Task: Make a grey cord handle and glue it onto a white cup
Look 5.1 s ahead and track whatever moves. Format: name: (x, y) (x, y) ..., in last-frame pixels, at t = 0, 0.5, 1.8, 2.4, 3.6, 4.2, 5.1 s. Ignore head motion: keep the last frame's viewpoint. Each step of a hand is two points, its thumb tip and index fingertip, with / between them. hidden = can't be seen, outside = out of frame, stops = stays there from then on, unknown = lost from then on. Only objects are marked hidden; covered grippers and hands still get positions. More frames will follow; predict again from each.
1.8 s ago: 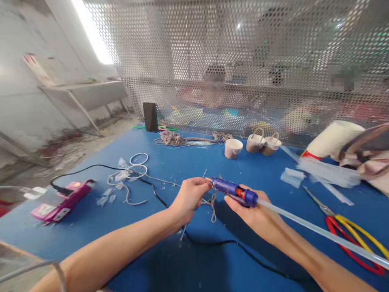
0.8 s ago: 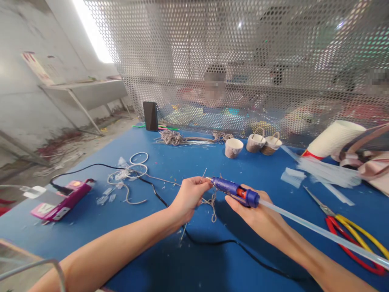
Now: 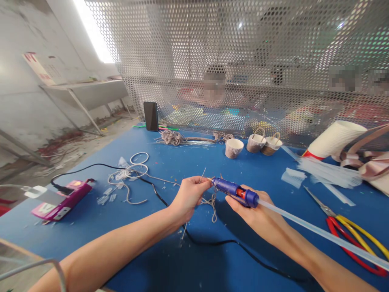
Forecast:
blue hot glue gun: (235, 191) (233, 190) (232, 184) (242, 170) stops
grey cord handle piece: (207, 188) (208, 188) (206, 185) (208, 187) (212, 184) (213, 179) (214, 180)
right hand: (229, 196)/(239, 206) (226, 195)/(235, 204) (241, 191)/(233, 185) (243, 178)/(237, 180) (216, 182)/(215, 186) (222, 179)/(222, 183) (224, 180)/(224, 185)

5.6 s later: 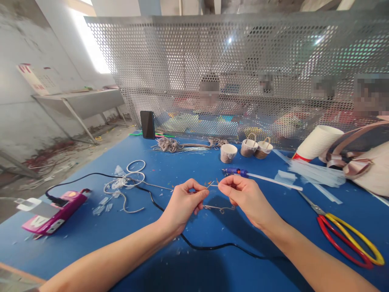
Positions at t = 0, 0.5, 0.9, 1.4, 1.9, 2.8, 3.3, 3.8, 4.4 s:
blue hot glue gun: (235, 173) (235, 173) (235, 173) (235, 173) (235, 173) (242, 184) (235, 190) stops
grey cord handle piece: (210, 187) (211, 186) (210, 184) (209, 186) (211, 197) (207, 191) stops
left hand: (211, 192)/(204, 196) (209, 187)/(211, 191) (208, 185)/(207, 190) (207, 185)/(202, 191) (210, 188)/(204, 192) (205, 185)/(199, 188) stops
right hand: (218, 185)/(218, 190) (218, 185)/(219, 190) (217, 185)/(217, 190) (217, 188)/(220, 195) (231, 202)/(232, 208) (235, 192)/(237, 201) (229, 199)/(231, 204) stops

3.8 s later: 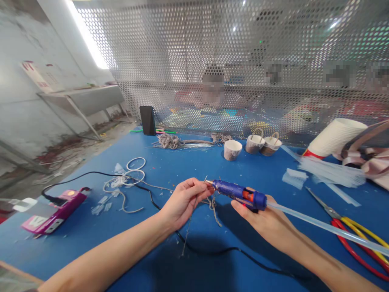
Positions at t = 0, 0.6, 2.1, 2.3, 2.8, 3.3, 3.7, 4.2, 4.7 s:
blue hot glue gun: (239, 193) (239, 194) (240, 193) (240, 193) (240, 192) (250, 179) (243, 175) stops
left hand: (209, 185)/(201, 189) (208, 185)/(202, 189) (208, 185)/(202, 190) (208, 184)/(201, 188) (207, 183)/(200, 188) (202, 180)/(195, 184) (207, 186)/(200, 190) (216, 196)/(208, 200) (215, 196)/(207, 201)
right hand: (232, 203)/(235, 208) (232, 201)/(237, 209) (233, 200)/(241, 211) (233, 200)/(240, 210) (232, 200)/(241, 210) (242, 183)/(236, 193) (238, 177)/(236, 176) (239, 214)/(232, 194) (225, 197)/(227, 199)

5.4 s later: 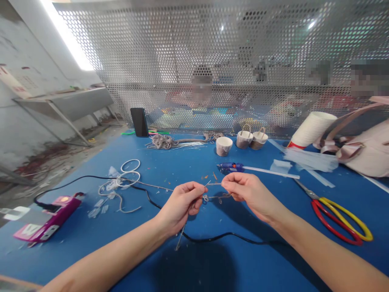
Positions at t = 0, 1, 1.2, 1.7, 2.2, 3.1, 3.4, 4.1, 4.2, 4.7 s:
grey cord handle piece: (209, 186) (209, 186) (209, 186) (209, 187) (209, 189) (208, 185) (207, 183) (201, 172) (199, 170) (194, 185)
left hand: (208, 187)/(205, 193) (207, 186)/(209, 195) (210, 191)/(203, 199) (208, 191)/(205, 193) (209, 193)/(205, 199) (208, 189)/(201, 192) (206, 188)/(201, 190) (197, 181)/(198, 178) (195, 179)/(197, 176) (195, 176)/(195, 177)
right hand: (222, 183)/(225, 188) (222, 187)/(224, 192) (220, 189)/(222, 194) (220, 189)/(222, 194) (219, 191)/(222, 195) (218, 193)/(218, 193) (217, 189)/(217, 190) (214, 189)/(213, 185) (215, 189)/(213, 186) (212, 190)/(214, 191)

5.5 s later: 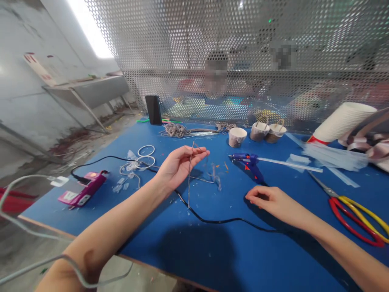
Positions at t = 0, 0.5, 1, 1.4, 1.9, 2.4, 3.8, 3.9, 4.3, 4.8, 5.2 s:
blue hot glue gun: (246, 161) (247, 160) (249, 158) (242, 171) (240, 171) (238, 171) (240, 171) (239, 172) (255, 167) (235, 154) (239, 150)
grey cord handle piece: (192, 166) (193, 169) (194, 170) (200, 173) (201, 173) (200, 172) (202, 172) (202, 172) (201, 172) (205, 171) (207, 164)
left hand: (193, 154)/(193, 152) (193, 156)/(193, 154) (195, 161)/(192, 161) (204, 165)/(199, 166) (206, 165)/(201, 166) (205, 164)/(199, 166) (206, 164)/(200, 166) (206, 163)/(199, 166) (205, 164)/(200, 165) (210, 166)/(205, 168) (211, 167)/(210, 166)
right hand: (248, 198)/(247, 203) (246, 167)/(245, 162) (242, 162)/(240, 166) (230, 180)/(237, 188) (229, 178)/(235, 187) (228, 178)/(237, 188) (229, 178)/(238, 188) (229, 178)/(238, 188) (236, 173)/(236, 178) (219, 164)/(219, 163) (221, 159)/(222, 164)

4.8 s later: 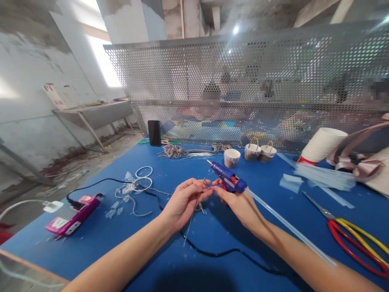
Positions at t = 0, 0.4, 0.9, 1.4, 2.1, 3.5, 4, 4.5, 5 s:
blue hot glue gun: (229, 177) (232, 173) (237, 174) (236, 174) (245, 166) (243, 202) (239, 208) (242, 204) (243, 203)
grey cord handle piece: (202, 193) (204, 186) (208, 188) (207, 187) (206, 181) (211, 187) stops
left hand: (207, 188)/(201, 190) (208, 189)/(207, 188) (209, 191)/(205, 192) (204, 189)/(206, 191) (201, 187)/(201, 188) (206, 195)/(205, 196) (206, 194)/(203, 197) stops
right hand: (215, 186)/(215, 185) (217, 181)/(218, 186) (220, 182)/(222, 187) (218, 182)/(221, 186) (228, 170)/(232, 173) (232, 206)/(239, 216) (229, 211)/(236, 221) (231, 207)/(238, 217) (232, 206)/(240, 216)

